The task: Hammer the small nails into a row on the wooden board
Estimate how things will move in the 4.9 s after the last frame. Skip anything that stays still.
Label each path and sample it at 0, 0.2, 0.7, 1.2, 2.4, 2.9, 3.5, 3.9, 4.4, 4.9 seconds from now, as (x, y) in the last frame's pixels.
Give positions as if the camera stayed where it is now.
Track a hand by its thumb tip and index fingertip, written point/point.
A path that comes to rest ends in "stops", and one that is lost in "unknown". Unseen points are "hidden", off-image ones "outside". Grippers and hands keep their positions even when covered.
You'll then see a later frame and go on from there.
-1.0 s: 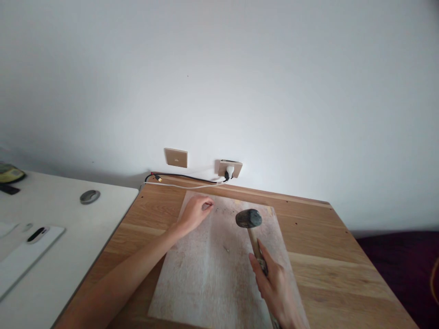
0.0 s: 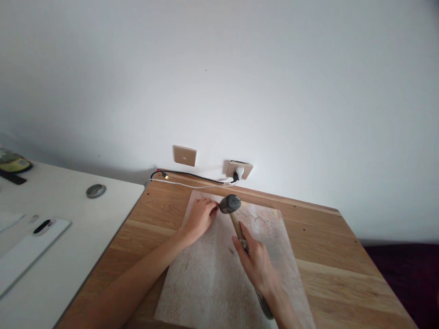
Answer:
black-headed mallet with pale handle: (244, 245) (242, 242) (242, 242) (240, 244) (249, 255) (237, 242) (231, 241) (258, 275) (251, 262) (251, 262)
pale wooden board: (230, 254) (230, 254) (230, 254) (230, 254) (230, 254) (230, 254) (230, 254) (230, 254) (230, 254) (263, 263)
small metal nail: (231, 250) (231, 250) (231, 250) (231, 250) (210, 206) (210, 205) (209, 205) (210, 207) (216, 202) (216, 202)
left hand: (215, 210)/(219, 210) (214, 210)/(219, 201) (213, 210)/(220, 200) (212, 209)/(218, 198) (207, 207)/(211, 208) (206, 208)/(212, 203) (205, 209)/(212, 198) (207, 209)/(212, 199) (186, 234)/(187, 220) (214, 281)/(225, 263)
right hand: (234, 236)/(235, 223) (232, 234)/(233, 221) (232, 234)/(233, 221) (231, 236)/(230, 221) (243, 247)/(242, 232) (230, 235)/(228, 221) (224, 235)/(222, 222) (267, 264)/(259, 278) (268, 290)/(263, 281) (322, 316)/(316, 295)

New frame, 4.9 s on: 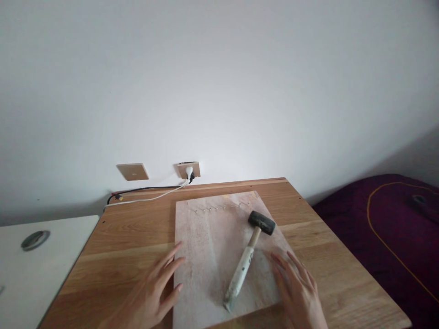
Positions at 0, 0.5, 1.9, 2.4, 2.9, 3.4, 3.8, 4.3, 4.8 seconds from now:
pale wooden board: (228, 247) (285, 235) (201, 241) stops
left hand: (178, 282)/(186, 260) (247, 286)/(254, 259) (149, 261)/(149, 249) (148, 258)/(149, 250) (148, 258)/(150, 252) stops
right hand: (276, 271)/(271, 255) (339, 256)/(344, 246) (269, 238)/(261, 235) (286, 267)/(273, 260) (276, 271)/(273, 265) (270, 272)/(269, 265) (270, 269)/(269, 265) (285, 263)/(282, 261) (283, 270)/(275, 269)

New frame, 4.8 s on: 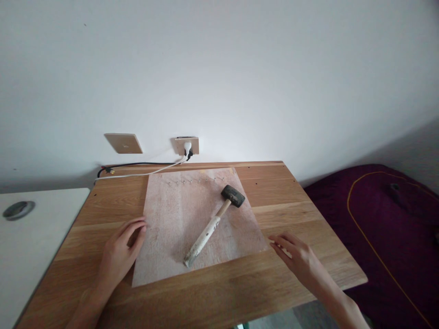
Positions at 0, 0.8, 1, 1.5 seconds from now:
right hand: (273, 242)/(266, 241) (273, 244)/(263, 240) (262, 240)/(264, 240) (260, 236)/(262, 243)

